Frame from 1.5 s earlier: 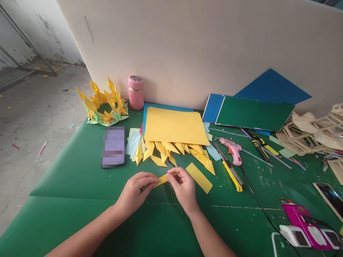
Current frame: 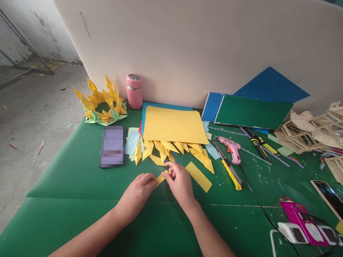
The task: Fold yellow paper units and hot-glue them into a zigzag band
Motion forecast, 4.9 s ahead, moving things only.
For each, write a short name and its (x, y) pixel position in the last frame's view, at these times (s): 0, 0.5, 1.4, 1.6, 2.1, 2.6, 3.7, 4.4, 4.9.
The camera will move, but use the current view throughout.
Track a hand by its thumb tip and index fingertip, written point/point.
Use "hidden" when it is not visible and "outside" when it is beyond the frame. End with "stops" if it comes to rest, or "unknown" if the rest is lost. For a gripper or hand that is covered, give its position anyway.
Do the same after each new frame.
left hand: (155, 184)/(159, 185) (154, 183)/(158, 187) (154, 183)/(159, 189) (155, 183)/(160, 186) (154, 184)/(159, 185) (140, 200)/(148, 205) (152, 186)/(152, 178) (147, 181)/(151, 184) (148, 182)/(154, 185)
right hand: (164, 169)/(163, 166) (164, 187)/(158, 187) (162, 189)/(155, 187) (171, 179)/(164, 177) (167, 184)/(157, 181) (160, 183)/(158, 181) (159, 182)/(152, 183) (153, 188)/(150, 186) (151, 189)/(150, 190)

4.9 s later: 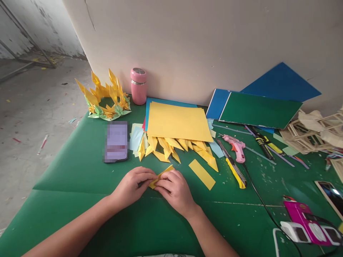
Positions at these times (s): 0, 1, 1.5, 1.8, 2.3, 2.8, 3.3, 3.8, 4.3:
yellow paper strip: (160, 176) (160, 173) (162, 173) (162, 172) (165, 175) (166, 183) (159, 184) (168, 193) (168, 194)
left hand: (152, 177)/(158, 181) (151, 180)/(159, 177) (150, 180)/(158, 176) (150, 180)/(158, 176) (151, 180)/(161, 177) (148, 185)/(155, 187) (151, 183)/(156, 181) (151, 187)/(161, 185) (152, 186)/(161, 185)
right hand: (155, 185)/(153, 186) (158, 181)/(156, 184) (158, 187)/(151, 186) (158, 188)/(151, 187) (158, 189)/(152, 188) (157, 195)/(152, 187) (164, 178)/(157, 172) (166, 174)/(162, 174) (166, 178)/(160, 180)

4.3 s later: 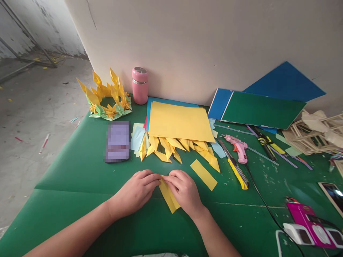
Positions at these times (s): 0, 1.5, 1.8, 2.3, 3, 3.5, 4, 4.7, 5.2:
right hand: (168, 178)/(161, 180) (178, 177)/(169, 173) (166, 177)/(166, 177) (168, 177)/(167, 181) (170, 180)/(164, 183) (170, 181)/(163, 181) (171, 180)/(164, 180) (172, 181)/(165, 184) (171, 181)/(165, 185)

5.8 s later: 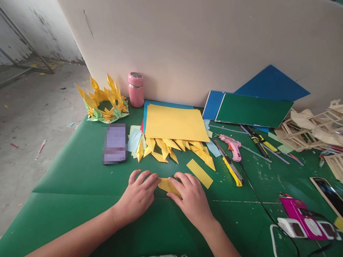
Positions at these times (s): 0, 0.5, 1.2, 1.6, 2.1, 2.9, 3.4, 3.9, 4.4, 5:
yellow paper strip: (167, 186) (167, 176) (166, 183) (166, 183) (167, 183) (166, 179) (173, 188) (171, 185) (167, 187) (167, 187)
left hand: (151, 187)/(161, 182) (155, 181)/(158, 183) (155, 179)/(154, 181) (152, 178)/(155, 181) (154, 178)/(155, 181) (154, 180)/(161, 183) (160, 199)/(167, 198) (164, 213)/(170, 199) (167, 216)/(173, 202) (164, 214)/(173, 202)
right hand: (168, 189)/(168, 180) (161, 183)/(157, 185) (163, 180)/(161, 185) (163, 180)/(161, 185) (163, 180)/(161, 185) (172, 181)/(167, 185) (181, 177)/(175, 172) (175, 180)/(170, 171) (173, 175)/(168, 167) (170, 174)/(167, 174)

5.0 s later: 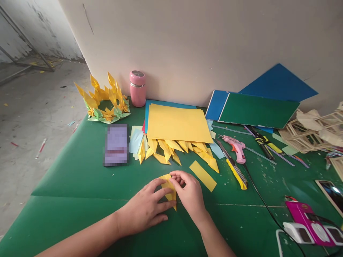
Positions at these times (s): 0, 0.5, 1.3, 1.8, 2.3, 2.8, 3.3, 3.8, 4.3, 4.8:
yellow paper strip: (169, 190) (169, 190) (170, 192) (170, 192) (170, 193) (168, 182) (169, 178) stops
left hand: (166, 217)/(175, 205) (167, 216)/(177, 204) (167, 218)/(176, 204) (168, 217)/(178, 204) (171, 223)/(178, 202) (153, 183)/(162, 185) (152, 186)/(161, 190) (153, 184)/(162, 189) (154, 186)/(166, 191) (153, 187)/(165, 190)
right hand: (173, 176)/(169, 176) (171, 176)/(168, 181) (171, 178)/(165, 183) (171, 178)/(165, 183) (176, 185)/(165, 179) (172, 185)/(157, 181) (170, 189)/(164, 194) (167, 186)/(164, 190) (167, 183)/(167, 190) (167, 181)/(167, 187)

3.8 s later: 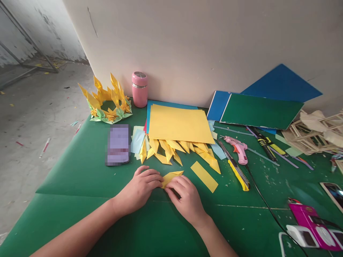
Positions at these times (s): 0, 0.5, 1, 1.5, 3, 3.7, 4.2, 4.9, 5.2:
left hand: (154, 183)/(163, 189) (155, 186)/(167, 191) (154, 187)/(166, 190) (152, 187)/(165, 192) (165, 185)/(165, 189) (165, 184)/(165, 187) (164, 183)/(164, 188) stops

